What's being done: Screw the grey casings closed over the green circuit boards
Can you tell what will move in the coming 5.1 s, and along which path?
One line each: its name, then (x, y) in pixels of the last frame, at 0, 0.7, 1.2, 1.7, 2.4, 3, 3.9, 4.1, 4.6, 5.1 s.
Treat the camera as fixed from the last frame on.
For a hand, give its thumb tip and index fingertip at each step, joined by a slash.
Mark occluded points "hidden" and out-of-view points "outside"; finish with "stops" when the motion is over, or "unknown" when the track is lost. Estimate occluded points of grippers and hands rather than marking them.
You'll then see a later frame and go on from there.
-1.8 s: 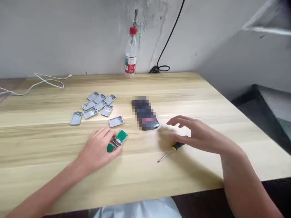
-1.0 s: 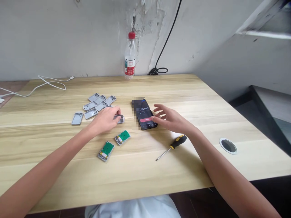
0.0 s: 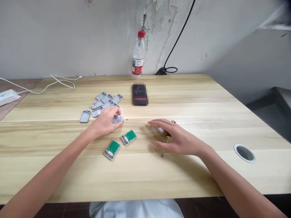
black and yellow screwdriver: (168, 139) (167, 129) (167, 129) (167, 129) (167, 129) (167, 129) (166, 132) (170, 127) (169, 127) (165, 132)
grey casing cover: (118, 119) (119, 124) (127, 131) (130, 135) (132, 128) (133, 131) (131, 131) (132, 133) stops
green circuit board in grey shell: (129, 137) (129, 137) (133, 135) (132, 138) (132, 131) (133, 134) (132, 134) (133, 136) stops
left hand: (120, 121)/(119, 118) (122, 127)/(124, 118) (126, 136)/(135, 129) (130, 138)/(136, 137) (129, 135)/(137, 127) (126, 136)/(134, 134) (133, 130)/(132, 126) (125, 118)/(129, 121) (135, 125)/(135, 128) (137, 127)/(137, 130)
right hand: (156, 143)/(148, 125) (125, 140)/(127, 132) (134, 141)/(129, 120) (136, 139)/(131, 126) (141, 128)/(137, 127) (138, 134)/(135, 130) (160, 124)/(162, 119) (164, 118)/(160, 114) (164, 118)/(159, 116) (160, 123)/(154, 120)

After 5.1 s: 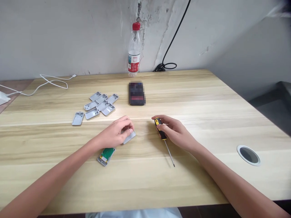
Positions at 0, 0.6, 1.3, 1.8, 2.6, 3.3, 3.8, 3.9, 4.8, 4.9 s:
black and yellow screwdriver: (163, 135) (159, 126) (156, 120) (156, 120) (156, 121) (135, 116) (135, 117) (135, 118) (130, 118) (140, 124)
left hand: (132, 130)/(133, 134) (132, 135)/(136, 133) (131, 142)/(133, 137) stops
right hand: (157, 125)/(151, 121) (163, 119)/(161, 109) (160, 123)/(165, 107) (159, 123)/(166, 107) (159, 124)/(164, 108) (133, 121)/(136, 108) (131, 122)/(131, 117) (131, 122)/(130, 118) (135, 123)/(122, 118) (129, 125)/(132, 127)

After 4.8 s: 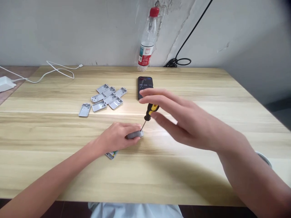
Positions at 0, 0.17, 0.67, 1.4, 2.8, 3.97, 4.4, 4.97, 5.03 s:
black and yellow screwdriver: (150, 113) (161, 119) (149, 119) hidden (152, 118) (151, 117) stops
left hand: (138, 137)/(142, 131) (138, 137)/(141, 134) (137, 137)/(142, 132) (136, 135)/(137, 137) (136, 135)/(140, 133) (137, 136)/(140, 130) (136, 136)/(138, 130) stops
right hand: (152, 118)/(139, 112) (146, 119)/(148, 122) (145, 114)/(139, 117) unknown

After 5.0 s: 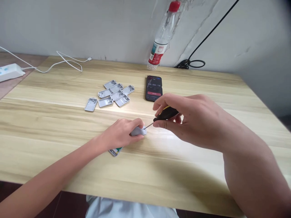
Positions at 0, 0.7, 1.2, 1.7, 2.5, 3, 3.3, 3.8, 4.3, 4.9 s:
black and yellow screwdriver: (163, 116) (152, 133) hidden hidden (153, 143) (153, 143) (154, 143) (156, 141) (155, 140) (146, 139)
green circuit board in grey shell: (115, 151) (115, 151) (116, 145) (126, 136) (128, 134) (128, 135) (130, 136) (135, 134) (135, 134) (128, 138)
grey casing cover: (91, 104) (91, 104) (91, 104) (91, 104) (95, 112) (116, 114) (115, 118) (123, 131) (140, 133) (127, 136)
left hand: (141, 136)/(141, 130) (129, 137)/(123, 133) (115, 151)/(122, 146) (122, 140)/(125, 135) (97, 115)/(100, 115) (118, 118)/(112, 124) (119, 118)/(114, 119) (132, 129)/(128, 127) (144, 136)/(137, 128) (122, 139)/(127, 130)
right hand: (158, 121)/(157, 111) (145, 137)/(138, 129) unknown

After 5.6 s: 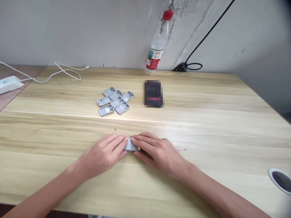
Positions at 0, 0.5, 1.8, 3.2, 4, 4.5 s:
black and yellow screwdriver: (150, 149) (165, 144) (165, 147) (169, 126) (154, 123) (144, 135)
green circuit board in grey shell: (131, 148) (144, 143) (143, 147) (137, 152) (137, 151) (136, 148)
grey casing cover: (131, 145) (144, 140) (143, 143) (136, 149) (137, 147) (138, 145)
left hand: (125, 151)/(129, 143) (138, 143)/(144, 140) (142, 150)/(147, 144) (138, 150)/(139, 143) (131, 137)/(132, 143) (141, 140)/(142, 147)
right hand: (137, 152)/(130, 144) (151, 143)/(148, 142) (146, 148)/(152, 153) (170, 92)/(180, 129) (141, 131)/(154, 138) (144, 152)/(144, 143)

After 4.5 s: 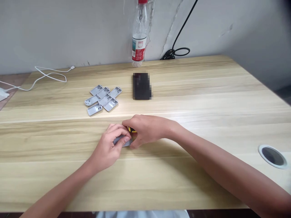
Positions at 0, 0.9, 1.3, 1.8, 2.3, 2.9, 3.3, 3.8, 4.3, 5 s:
black and yellow screwdriver: (132, 130) (132, 131) (131, 131) (135, 123) (140, 113) (132, 118) (127, 126) (119, 125) (127, 112) (122, 113)
green circuit board in grey shell: (123, 144) (126, 144) (121, 143) (119, 142) (121, 145) (121, 146) (121, 146) (114, 137) (112, 136) (113, 135)
grey casing cover: (123, 141) (126, 142) (120, 141) (119, 140) (121, 143) (121, 144) (120, 144) (114, 135) stops
left hand: (128, 135)/(130, 142) (124, 136)/(128, 143) (126, 137)/(129, 140) (124, 136)/(127, 134) (127, 142)/(130, 139) (127, 142)/(131, 141) (127, 142)/(131, 142) (118, 135)/(123, 136) (119, 133)/(123, 129) (118, 132)/(124, 129)
right hand: (132, 147)/(132, 137) (131, 147)/(133, 138) (130, 147)/(132, 138) (121, 142)/(130, 130) (143, 66)/(142, 111) (124, 98)/(134, 122) (119, 113)/(121, 127) (114, 130)/(104, 126) (119, 116)/(127, 117) (114, 120)/(114, 119)

